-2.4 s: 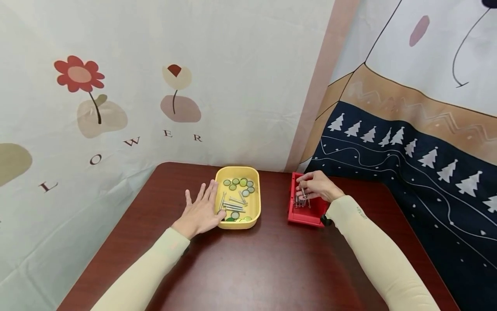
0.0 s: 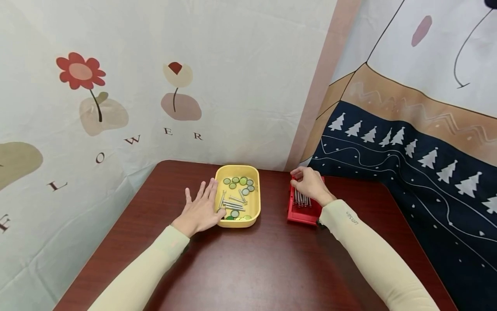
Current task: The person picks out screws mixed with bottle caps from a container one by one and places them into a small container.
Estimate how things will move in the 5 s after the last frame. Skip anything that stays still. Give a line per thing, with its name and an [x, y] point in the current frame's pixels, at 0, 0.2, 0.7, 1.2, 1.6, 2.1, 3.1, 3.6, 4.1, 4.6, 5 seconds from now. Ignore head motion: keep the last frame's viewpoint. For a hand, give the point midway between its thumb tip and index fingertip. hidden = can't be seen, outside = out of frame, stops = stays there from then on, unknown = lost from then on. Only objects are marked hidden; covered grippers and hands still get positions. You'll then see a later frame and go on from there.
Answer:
right hand: [285, 178] [282, 177] [264, 182] [248, 186] [238, 191] [231, 195] [221, 208] [224, 200] [223, 194] [227, 194] [228, 195]

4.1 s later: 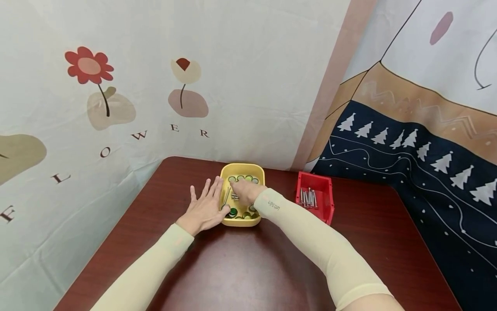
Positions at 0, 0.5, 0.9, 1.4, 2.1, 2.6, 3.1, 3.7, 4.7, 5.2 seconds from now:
long silver screw: [235, 195] [240, 192] [244, 199] [262, 192] [302, 192] [305, 194] [304, 194] [301, 196] hidden hidden
right hand: [228, 192] [232, 192] [233, 194] [251, 187] [291, 187] [297, 187] [295, 186] [296, 186] [232, 200] [220, 205]

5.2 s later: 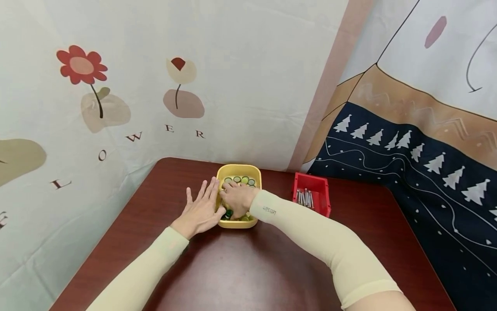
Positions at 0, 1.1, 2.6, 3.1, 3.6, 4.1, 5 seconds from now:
long silver screw: [222, 198] [224, 194] [242, 186] [254, 190] [267, 191] [279, 191] [295, 192]
right hand: [216, 206] [218, 197] [230, 185] [241, 186] [256, 185] [270, 185] [286, 184]

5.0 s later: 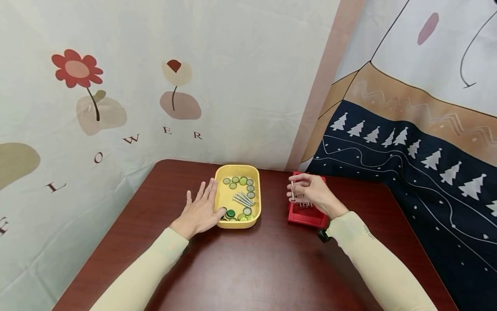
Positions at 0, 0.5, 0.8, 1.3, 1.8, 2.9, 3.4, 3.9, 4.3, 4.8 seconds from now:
right hand: [283, 183] [291, 183] [293, 184] [292, 185] [289, 185] [272, 184] [247, 189] [231, 195] [233, 199] [230, 193]

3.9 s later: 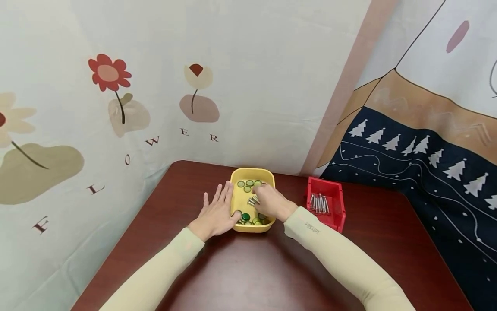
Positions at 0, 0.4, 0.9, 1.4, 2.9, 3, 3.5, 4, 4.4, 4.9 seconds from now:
long silver screw: hidden [253, 200] [250, 200] [252, 198] [265, 199] [268, 198] [283, 197] [301, 196] [313, 193] [317, 194]
right hand: [247, 199] [248, 202] [244, 197] [246, 202] [254, 196] [255, 195] [271, 192] [290, 190] [304, 189] [309, 188]

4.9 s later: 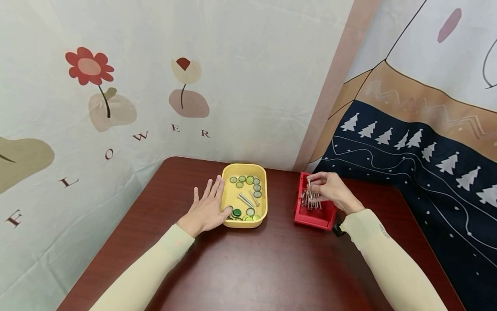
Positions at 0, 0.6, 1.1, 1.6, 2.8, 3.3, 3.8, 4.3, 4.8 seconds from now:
right hand: [301, 184] [298, 185] [297, 186] [297, 183] [261, 188] [241, 195] [229, 201] [233, 207] [232, 196]

